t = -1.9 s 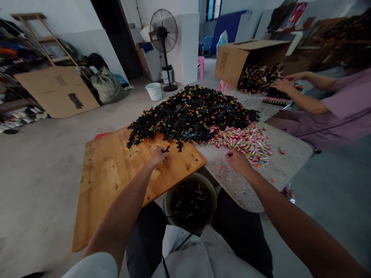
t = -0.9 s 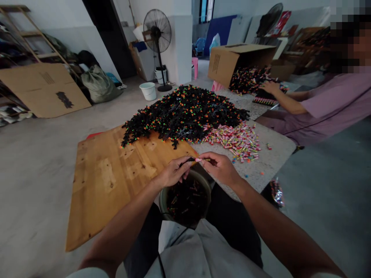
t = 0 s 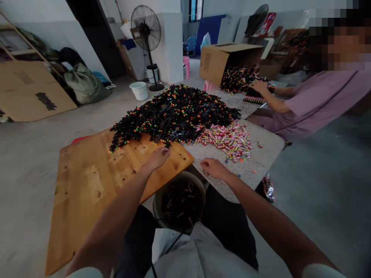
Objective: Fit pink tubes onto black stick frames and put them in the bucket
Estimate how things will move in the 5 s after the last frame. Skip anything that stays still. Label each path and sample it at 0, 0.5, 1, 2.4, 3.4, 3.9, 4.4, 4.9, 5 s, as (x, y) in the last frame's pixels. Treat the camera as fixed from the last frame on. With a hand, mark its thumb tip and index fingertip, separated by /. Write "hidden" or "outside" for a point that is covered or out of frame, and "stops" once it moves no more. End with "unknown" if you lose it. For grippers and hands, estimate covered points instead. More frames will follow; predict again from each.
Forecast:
black stick frame: (168, 144) (165, 145) (174, 154) (174, 156) (172, 158) hidden hidden hidden hidden
left hand: (172, 154)/(171, 155) (173, 148)/(168, 150) (178, 150)/(180, 153) (180, 153)/(184, 158) (182, 157)/(183, 161) (173, 146)/(172, 147) unknown
right hand: (205, 167)/(201, 167) (222, 149)/(221, 148) (186, 164)/(184, 163) (188, 166)/(185, 165) (189, 163)/(187, 165) (205, 155)/(204, 159) (205, 148)/(203, 149) (190, 155)/(192, 155) (189, 155)/(190, 155)

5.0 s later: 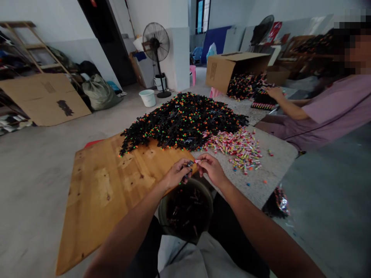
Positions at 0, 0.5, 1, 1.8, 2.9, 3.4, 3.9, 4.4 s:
black stick frame: (187, 169) (189, 168) (190, 168) (192, 189) hidden hidden hidden hidden
pink tube: (198, 161) (199, 166) (199, 167) (203, 189) hidden hidden hidden hidden
black stick frame: hidden hidden hidden hidden (193, 155) (196, 165) (198, 169) (200, 171)
pink tube: hidden hidden hidden hidden (207, 160) (205, 162) (207, 167) (209, 171)
left hand: (192, 169)/(192, 167) (194, 170)/(196, 170) (195, 170)/(198, 171) (194, 189)/(194, 189) (192, 149)/(193, 147) (202, 167)/(205, 165) (203, 172)/(205, 176) (206, 176)/(206, 178)
right hand: (197, 161)/(198, 162) (198, 166)/(198, 166) (199, 165)/(199, 167) (224, 166)/(222, 168) (207, 162)/(206, 162) (205, 162)/(204, 162) (207, 167)/(206, 167) (208, 170)/(207, 171)

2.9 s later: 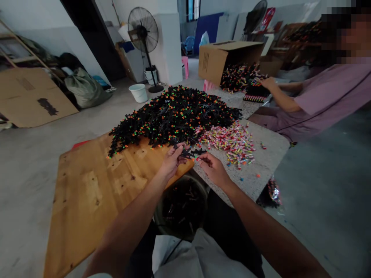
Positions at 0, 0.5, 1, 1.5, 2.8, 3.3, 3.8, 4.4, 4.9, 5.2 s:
black stick frame: (184, 153) (188, 164) (189, 168) (192, 171) hidden hidden hidden hidden hidden hidden
pink tube: (199, 158) (196, 161) (198, 166) (200, 170) hidden hidden hidden hidden hidden hidden
black stick frame: (198, 152) (197, 152) (197, 152) (197, 152) (197, 152) (197, 149) (196, 153) (193, 157) stops
left hand: (183, 147)/(184, 145) (193, 166)/(197, 164) (194, 172)/(196, 175) (197, 175)/(198, 177) (189, 153)/(191, 152) (201, 153)/(201, 149) (193, 151)/(195, 147) (192, 154)/(194, 150) (192, 155)/(193, 155) (192, 155)/(193, 155)
right hand: (199, 160)/(198, 160) (196, 162)/(196, 160) (198, 167)/(198, 166) (199, 170)/(199, 170) (211, 148)/(210, 146) (210, 147)/(209, 149) (207, 155)/(206, 155) (205, 158)/(204, 158) (202, 162)/(202, 161) (202, 163)/(202, 163)

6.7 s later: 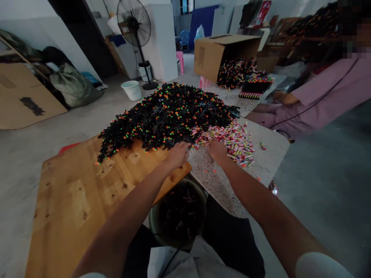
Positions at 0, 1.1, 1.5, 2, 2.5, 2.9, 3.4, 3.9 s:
black stick frame: hidden (185, 154) (181, 164) (179, 164) (178, 165) hidden hidden hidden
pink tube: hidden (202, 167) (193, 172) (195, 171) (192, 179) hidden hidden hidden
black stick frame: hidden hidden hidden hidden hidden hidden (167, 145) (172, 158)
left hand: (189, 154)/(192, 148) (182, 149)/(186, 149) (180, 160)/(183, 160) (180, 162)/(183, 161) (181, 164)/(184, 165) (179, 171)/(177, 172) (169, 142)/(165, 144) (167, 153)/(167, 154)
right hand: (210, 146)/(211, 144) (199, 171)/(198, 165) (193, 176)/(190, 172) (196, 175)/(193, 170) (191, 185)/(187, 178) (210, 150)/(209, 150) (210, 150)/(211, 146) (189, 157)/(188, 159)

